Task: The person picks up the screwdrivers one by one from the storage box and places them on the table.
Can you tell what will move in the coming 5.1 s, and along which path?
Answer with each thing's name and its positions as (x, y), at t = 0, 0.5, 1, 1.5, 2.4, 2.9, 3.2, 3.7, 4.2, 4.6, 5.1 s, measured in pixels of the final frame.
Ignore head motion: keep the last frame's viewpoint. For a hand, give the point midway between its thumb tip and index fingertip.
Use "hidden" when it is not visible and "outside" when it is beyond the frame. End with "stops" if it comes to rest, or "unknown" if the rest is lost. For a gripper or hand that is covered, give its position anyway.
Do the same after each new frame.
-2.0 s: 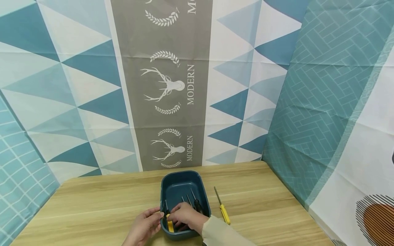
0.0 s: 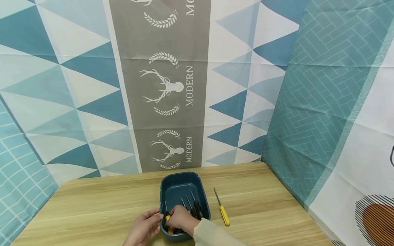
yellow screwdriver with black collar: (168, 218) (169, 218) (169, 216) (172, 212) (177, 206) (182, 200) (186, 198) (189, 197) (192, 196) (196, 194) (201, 193)
right hand: (163, 225) (164, 225) (164, 224) (167, 219) (172, 211) (178, 204) (182, 202) (185, 200) (188, 199) (192, 198) (198, 197)

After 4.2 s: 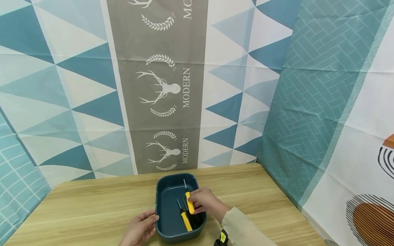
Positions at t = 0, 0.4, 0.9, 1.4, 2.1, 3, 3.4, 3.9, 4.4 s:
yellow screwdriver with black collar: (188, 197) (192, 195) (198, 194) (204, 194) (208, 196) (215, 197) (218, 198) (220, 199) (222, 200)
right hand: (184, 200) (189, 199) (194, 198) (200, 197) (205, 198) (213, 201) (217, 203) stops

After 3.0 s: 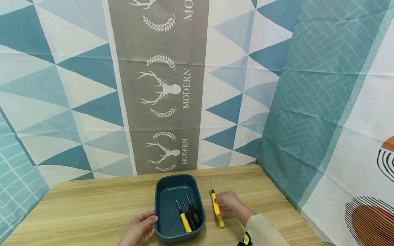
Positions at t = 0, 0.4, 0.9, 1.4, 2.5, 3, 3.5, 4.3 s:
yellow screwdriver with black collar: (214, 198) (218, 199) (219, 200) (221, 201) (223, 205) stops
right hand: (212, 202) (216, 204) (217, 204) (219, 205) (222, 210) stops

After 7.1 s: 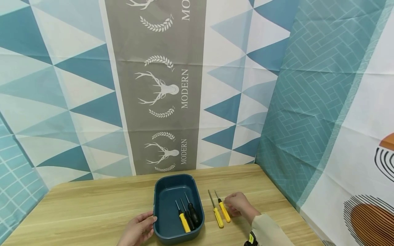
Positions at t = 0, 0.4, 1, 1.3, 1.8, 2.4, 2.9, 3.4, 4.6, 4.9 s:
left hand: (151, 218) (150, 218) (150, 218) (150, 219) (151, 218) (149, 218) (143, 215) (140, 212) (137, 210) (140, 209)
right hand: (223, 204) (222, 203) (219, 202) (215, 202) (209, 201) (201, 200) (198, 201) stops

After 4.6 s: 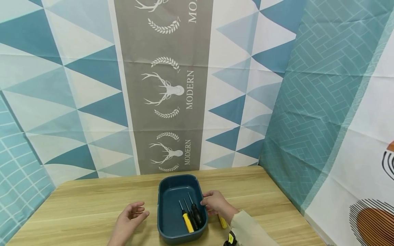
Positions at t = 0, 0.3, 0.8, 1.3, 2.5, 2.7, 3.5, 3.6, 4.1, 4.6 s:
left hand: (141, 209) (144, 208) (150, 206) (157, 203) (168, 202) (170, 202) (179, 204) (179, 204) stops

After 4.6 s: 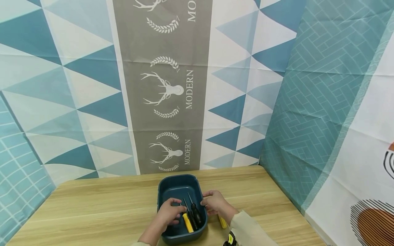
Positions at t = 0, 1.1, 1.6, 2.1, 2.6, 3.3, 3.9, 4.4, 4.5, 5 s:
yellow screwdriver with black collar: (185, 216) (186, 217) (185, 217) (186, 217) (187, 217) (186, 216) (187, 212) (188, 208) (188, 207) (186, 204)
left hand: (178, 207) (180, 213) (180, 214) (179, 215) (181, 216) (180, 216) (182, 209) (183, 206) (183, 206) (183, 203)

